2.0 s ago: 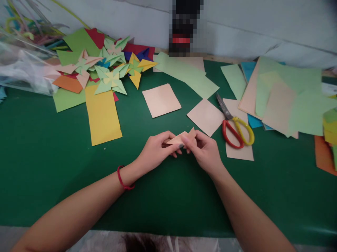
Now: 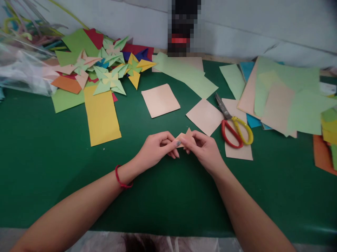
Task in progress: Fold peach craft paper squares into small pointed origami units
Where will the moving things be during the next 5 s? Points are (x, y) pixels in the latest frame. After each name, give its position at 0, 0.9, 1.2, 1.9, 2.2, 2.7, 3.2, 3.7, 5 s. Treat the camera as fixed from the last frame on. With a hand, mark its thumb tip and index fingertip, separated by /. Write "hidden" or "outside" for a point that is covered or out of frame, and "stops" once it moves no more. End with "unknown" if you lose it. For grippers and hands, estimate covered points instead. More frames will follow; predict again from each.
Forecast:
left hand: (181, 142)/(177, 148) (181, 148)/(183, 152) (178, 152)/(181, 154) (178, 153)/(182, 156) (181, 150)/(180, 154) (180, 148)/(181, 155) (180, 141)/(175, 150) (182, 145)/(180, 149) (181, 147)/(181, 146)
right hand: (182, 140)/(186, 146) (181, 143)/(186, 148) (179, 146)/(185, 150) (179, 145)/(185, 152) (183, 140)/(186, 149) (179, 141)/(183, 150) (188, 134)/(191, 146) (183, 138)/(188, 148) (186, 140)/(186, 154)

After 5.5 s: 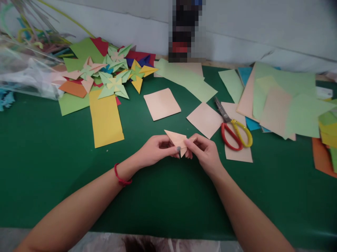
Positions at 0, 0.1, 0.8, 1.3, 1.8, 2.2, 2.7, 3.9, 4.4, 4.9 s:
small pointed peach origami unit: (180, 141) (181, 138) (134, 110) (131, 108) stops
peach craft paper square: (205, 120) (205, 120) (205, 120) (206, 121) (194, 123) (195, 124) (193, 130) (177, 135) (174, 135) (177, 138)
left hand: (181, 150)/(182, 149) (181, 146)/(180, 147) (131, 115)/(136, 113) (132, 113)/(137, 106) (171, 148)/(177, 137) (178, 152)/(183, 136) (176, 150)/(186, 144) (169, 144)/(177, 135) (173, 155)/(178, 143) (171, 145)/(167, 147)
right hand: (186, 141)/(188, 150) (186, 141)/(188, 149) (195, 135)/(193, 133) (198, 132)/(197, 124) (196, 140)/(187, 129) (193, 141)/(187, 130) (199, 141)/(193, 139) (187, 141)/(186, 144) (183, 146)/(181, 146) (187, 143)/(187, 147)

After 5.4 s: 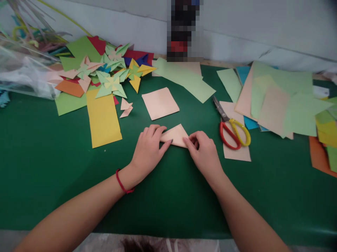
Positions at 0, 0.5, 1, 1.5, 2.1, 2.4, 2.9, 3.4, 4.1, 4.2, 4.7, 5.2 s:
peach craft paper square: (176, 137) (175, 137) (175, 139) (180, 137) (186, 138) (183, 140) (182, 142) stops
left hand: (170, 140)/(167, 129) (168, 140)/(165, 132) (167, 141)/(163, 137) (169, 141)/(166, 143) (177, 145)/(178, 143) (175, 141)/(172, 147) (173, 140)/(173, 144) (173, 140)/(172, 145) (173, 139)/(173, 145) (173, 139)/(173, 145) (171, 139)/(173, 143) (172, 138)/(172, 142)
right hand: (186, 139)/(190, 144) (186, 139)/(189, 144) (187, 139)/(187, 143) (189, 136)/(194, 130) (184, 140)/(188, 142) (182, 141)/(184, 141) (181, 142)/(182, 140) (182, 142)/(183, 140) (182, 140)/(184, 141) stops

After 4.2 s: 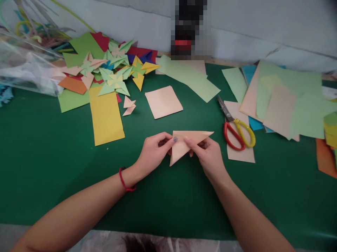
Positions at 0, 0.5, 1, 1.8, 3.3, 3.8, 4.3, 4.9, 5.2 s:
right hand: (186, 140)/(188, 141) (186, 139)/(188, 141) (186, 141)/(189, 143) (186, 141)/(188, 142) (189, 139)/(189, 135) (182, 143)/(180, 141) (182, 144)/(182, 147) (184, 142)/(178, 147) (184, 141)/(185, 142)

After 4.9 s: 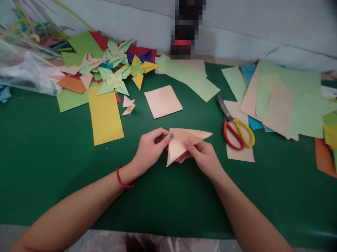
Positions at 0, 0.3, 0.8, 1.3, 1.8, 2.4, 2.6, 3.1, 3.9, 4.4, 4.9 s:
left hand: (173, 136)/(172, 141) (177, 142)/(177, 146) (175, 140)/(175, 145) (173, 139)/(173, 144) stops
right hand: (183, 141)/(177, 147) (183, 141)/(184, 142) (192, 136)/(192, 138) (197, 134)/(195, 136) (200, 132)/(199, 134) (207, 130)/(202, 137) (205, 129)/(202, 136) (212, 128)/(203, 137) (184, 140)/(181, 148) (193, 135)/(183, 141) (200, 132)/(189, 133)

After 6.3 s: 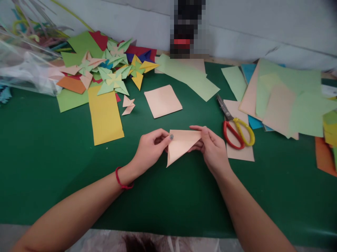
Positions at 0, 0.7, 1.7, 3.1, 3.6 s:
right hand: (203, 128)/(191, 127) (187, 137)/(182, 149) (181, 143)/(172, 143) (168, 155)/(169, 154) (173, 148)/(172, 157)

